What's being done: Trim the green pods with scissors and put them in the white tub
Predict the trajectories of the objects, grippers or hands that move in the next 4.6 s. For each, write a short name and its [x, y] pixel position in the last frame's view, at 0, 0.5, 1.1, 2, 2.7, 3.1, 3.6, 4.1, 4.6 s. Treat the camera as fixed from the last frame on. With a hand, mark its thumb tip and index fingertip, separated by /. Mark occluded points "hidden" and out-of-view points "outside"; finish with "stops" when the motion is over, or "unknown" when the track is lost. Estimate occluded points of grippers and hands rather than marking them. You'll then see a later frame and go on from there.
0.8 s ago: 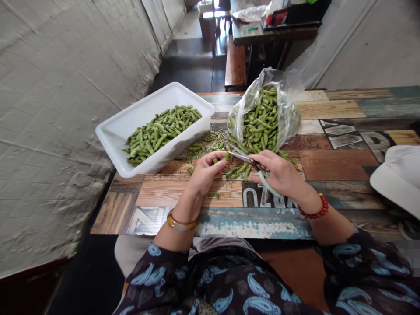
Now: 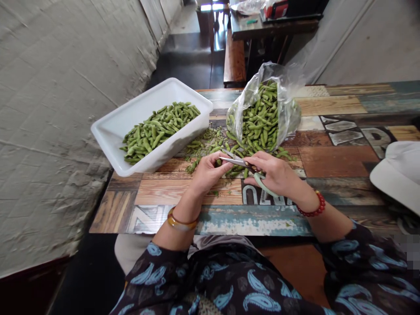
scissors with pale green handles: [251, 168] [250, 169] [256, 161] [251, 166] [250, 168] [256, 160] stops
left hand: [235, 164]/[231, 166] [236, 164]/[233, 165] [228, 157]/[222, 157] [234, 159]/[232, 165] [238, 163]/[233, 164] [203, 145]/[203, 150] [216, 163]/[219, 157] [218, 162]/[214, 158] [221, 164]/[219, 163]
right hand: [246, 180]/[241, 163] [245, 180]/[241, 164] [248, 172]/[247, 157] [244, 178]/[240, 161] [243, 180]/[240, 164] [249, 172]/[250, 157] [248, 173]/[247, 157] stops

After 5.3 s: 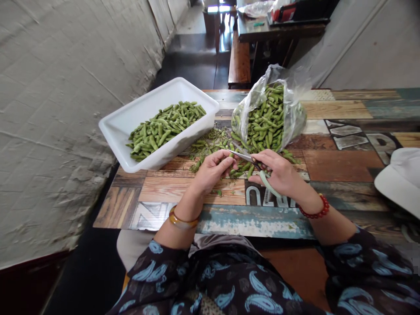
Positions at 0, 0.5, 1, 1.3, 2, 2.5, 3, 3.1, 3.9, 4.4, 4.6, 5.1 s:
green bean pod: [230, 157] [224, 164] [225, 164] [232, 158] [223, 158] [221, 158] [203, 153] [201, 154] hidden hidden hidden hidden
green bean pod: hidden hidden hidden hidden hidden hidden hidden hidden [214, 157] [219, 155] [218, 158] [222, 162]
left hand: [237, 158]/[237, 161] [240, 163]/[240, 165] [241, 164]/[243, 166] [239, 162]/[235, 165] [235, 159]/[230, 158] [234, 159]/[229, 159] [204, 141]/[203, 147] [203, 142]/[199, 146] [215, 158]/[214, 158] [228, 156]/[223, 155] [233, 159]/[227, 158] [239, 165]/[235, 165]

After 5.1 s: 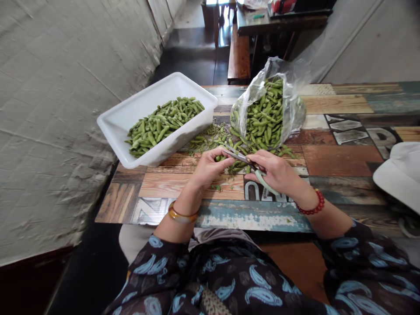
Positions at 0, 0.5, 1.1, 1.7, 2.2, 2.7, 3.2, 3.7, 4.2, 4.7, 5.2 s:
scissors with pale green handles: [252, 164] [256, 159] [251, 162] [253, 161] [256, 159] [258, 155] [260, 157] [260, 157] [261, 157] [252, 162] [252, 164]
green bean pod: hidden hidden hidden hidden hidden hidden [195, 155] [205, 152] [232, 149] [226, 157] [229, 157]
left hand: [237, 160]/[234, 161] [228, 151]/[222, 152] [233, 156]/[229, 155] [229, 152]/[224, 155] unknown
right hand: [246, 177]/[243, 162] [247, 173]/[248, 156] [245, 178]/[242, 159] [246, 173]/[244, 158] [249, 171]/[249, 156] [251, 168]/[251, 153] [252, 169]/[251, 153] [253, 168]/[252, 152] [252, 167]/[252, 151] [246, 176]/[243, 158] [246, 175]/[243, 160]

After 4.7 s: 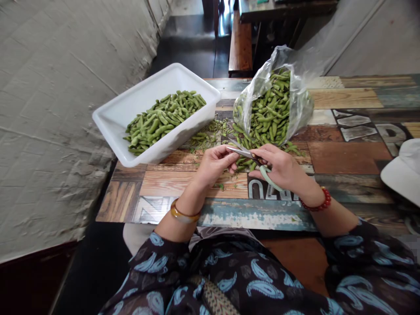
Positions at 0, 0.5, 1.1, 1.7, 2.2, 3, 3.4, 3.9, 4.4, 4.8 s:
scissors with pale green handles: [257, 160] [257, 162] [258, 159] [257, 159] [257, 163] [257, 164] [260, 159] [265, 153] [271, 153] [260, 158]
green bean pod: [230, 155] [233, 155] [225, 141] [220, 139] [225, 140] [226, 143] [223, 144] hidden hidden hidden
green bean pod: hidden hidden hidden hidden hidden hidden hidden [239, 154] [231, 150] [231, 152]
left hand: [243, 155]/[241, 155] [244, 158]/[242, 158] [228, 146]/[220, 144] [221, 142]/[215, 141] [226, 145]/[220, 144] [233, 151]/[226, 152] [231, 149]/[226, 142] [240, 155]/[242, 156] [238, 154]/[233, 153] [240, 155]/[242, 156]
right hand: [250, 174]/[247, 155] [250, 174]/[247, 158] [251, 172]/[250, 155] [251, 175]/[250, 157] [250, 174]/[247, 159] [250, 176]/[246, 160] [251, 170]/[251, 154] [253, 167]/[256, 147] [260, 165]/[257, 152] [254, 173]/[251, 151]

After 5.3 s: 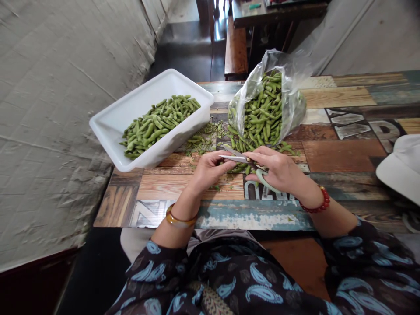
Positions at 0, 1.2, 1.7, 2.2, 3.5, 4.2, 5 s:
scissors with pale green handles: [252, 164] [251, 164] [254, 156] [251, 161] [256, 155] [256, 154] [250, 164]
green bean pod: [221, 161] [218, 161] [220, 148] [221, 153] hidden hidden hidden
green bean pod: hidden hidden hidden hidden [228, 155] [224, 154] [219, 159]
left hand: [238, 164]/[239, 160] [237, 161]/[237, 163] [222, 150]/[217, 150] [227, 155]/[222, 154] [227, 152]/[230, 160] [230, 159]/[225, 160] [237, 160]/[236, 160]
right hand: [248, 176]/[241, 156] [247, 175]/[243, 159] [248, 170]/[247, 153] [244, 175]/[241, 156] [250, 167]/[250, 150] [249, 167]/[248, 150] [243, 180]/[241, 159]

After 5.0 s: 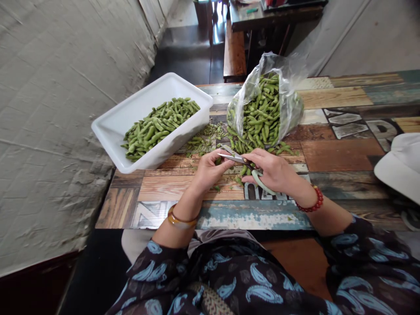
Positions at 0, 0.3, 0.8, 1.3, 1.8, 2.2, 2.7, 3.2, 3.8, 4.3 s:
scissors with pale green handles: [249, 164] [250, 165] [253, 157] [249, 162] [249, 164] [256, 161] [264, 154] [266, 155] [271, 146] [269, 148]
green bean pod: [219, 160] [218, 161] [218, 152] [217, 156] [217, 154] [199, 168] hidden hidden hidden hidden
green bean pod: hidden hidden hidden hidden hidden hidden hidden hidden [233, 161] [234, 152]
left hand: [237, 161]/[235, 161] [237, 161]/[235, 161] [226, 153]/[219, 154] [230, 157]/[223, 155] [224, 152]/[219, 153] [207, 160]/[205, 157] [238, 180]/[241, 180] [244, 177]/[239, 177] [235, 163]/[235, 164] [242, 156]/[240, 159]
right hand: [242, 180]/[240, 160] [244, 177]/[241, 162] [245, 174]/[245, 155] [243, 178]/[241, 159] [244, 176]/[243, 162] [249, 171]/[247, 156] [255, 167]/[255, 149] [256, 169]/[256, 150] [260, 159]/[260, 143] [258, 157]/[258, 142]

